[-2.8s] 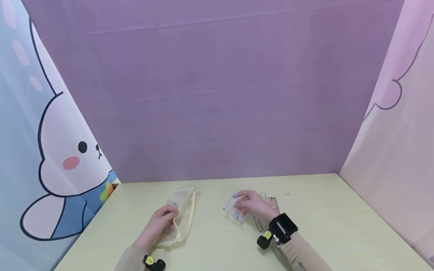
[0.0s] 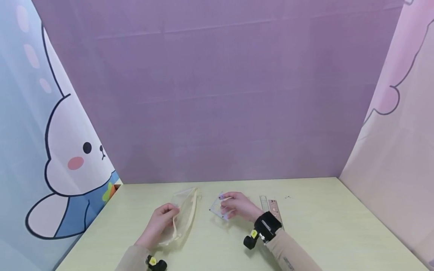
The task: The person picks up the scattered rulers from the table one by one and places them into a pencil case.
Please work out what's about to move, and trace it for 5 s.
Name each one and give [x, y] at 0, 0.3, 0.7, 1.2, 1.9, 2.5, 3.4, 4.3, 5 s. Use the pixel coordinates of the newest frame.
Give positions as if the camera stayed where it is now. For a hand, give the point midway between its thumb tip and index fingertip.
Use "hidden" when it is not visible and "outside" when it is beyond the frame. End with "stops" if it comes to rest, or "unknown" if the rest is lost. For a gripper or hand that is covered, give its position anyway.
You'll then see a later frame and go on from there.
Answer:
clear triangle ruler: [219, 209] [214, 206] [204, 203] [194, 203] [190, 204] [187, 206] [186, 208] hidden hidden
right hand: [220, 202] [214, 200] [206, 198] [197, 199] [192, 201] [189, 202] [188, 207] [196, 198] [229, 187]

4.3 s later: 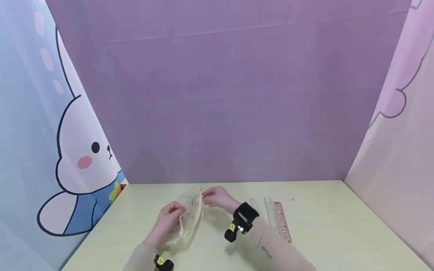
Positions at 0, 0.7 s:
right hand: [201, 199] [234, 188]

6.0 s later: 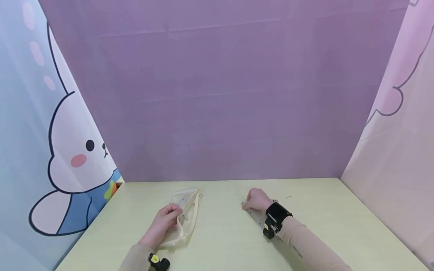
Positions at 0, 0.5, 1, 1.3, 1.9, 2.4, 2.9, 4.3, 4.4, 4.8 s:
right hand: [245, 208] [249, 208] [250, 198] [252, 196] [253, 198] [254, 197] [254, 197] [252, 199] [251, 200] [246, 199]

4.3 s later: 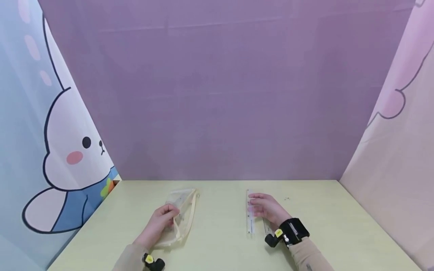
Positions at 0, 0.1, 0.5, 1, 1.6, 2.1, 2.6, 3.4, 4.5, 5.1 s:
clear ruler with dark markings: [250, 213] [249, 214] [245, 213] [241, 212] [232, 207] [225, 206] [215, 206] [206, 208] [189, 210] [186, 210]
right hand: [248, 200] [248, 201] [243, 200] [239, 198] [230, 195] [221, 193] [212, 193] [204, 197] [190, 202] [188, 201]

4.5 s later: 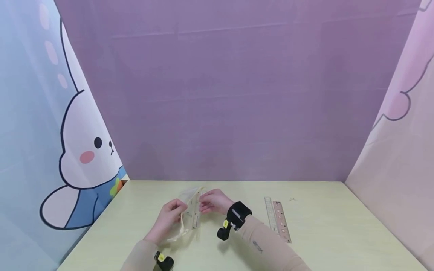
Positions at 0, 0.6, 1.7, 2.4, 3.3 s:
right hand: [197, 201] [195, 200] [192, 207] [190, 207] [232, 193]

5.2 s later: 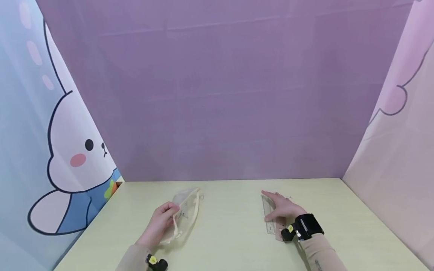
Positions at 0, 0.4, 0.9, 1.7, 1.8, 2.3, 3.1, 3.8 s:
plain clear straight ruler: [269, 214] [269, 214] [268, 214] [267, 210] [267, 208] [266, 207] [268, 204] [264, 203]
right hand: [263, 206] [262, 206] [261, 204] [263, 195] stops

